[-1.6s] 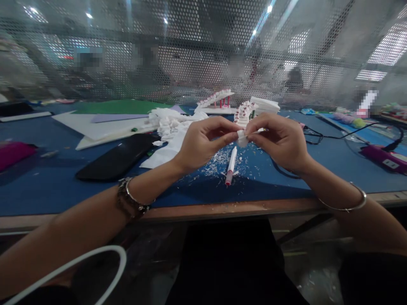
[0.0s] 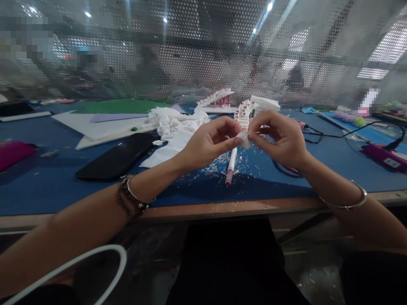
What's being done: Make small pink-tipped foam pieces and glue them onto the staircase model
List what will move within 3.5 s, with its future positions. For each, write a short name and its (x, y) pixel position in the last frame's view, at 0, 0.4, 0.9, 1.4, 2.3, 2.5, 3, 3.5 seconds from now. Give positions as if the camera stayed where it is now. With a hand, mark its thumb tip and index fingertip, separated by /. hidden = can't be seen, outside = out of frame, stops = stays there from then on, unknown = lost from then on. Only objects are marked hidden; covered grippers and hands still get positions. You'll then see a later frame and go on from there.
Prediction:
left hand: (244, 141)/(242, 136) (244, 139)/(245, 135) (244, 136)/(245, 136) (244, 138)/(244, 137) (245, 149)/(245, 137) (241, 142)/(244, 133) (240, 137)/(244, 130) (237, 140)/(242, 120)
right hand: (250, 138)/(251, 136) (248, 141)/(245, 137) (246, 145)/(239, 141) (251, 143)/(241, 139) (247, 138)/(248, 138) (249, 135)/(248, 137) (245, 140)/(248, 138) (243, 140)/(235, 136)

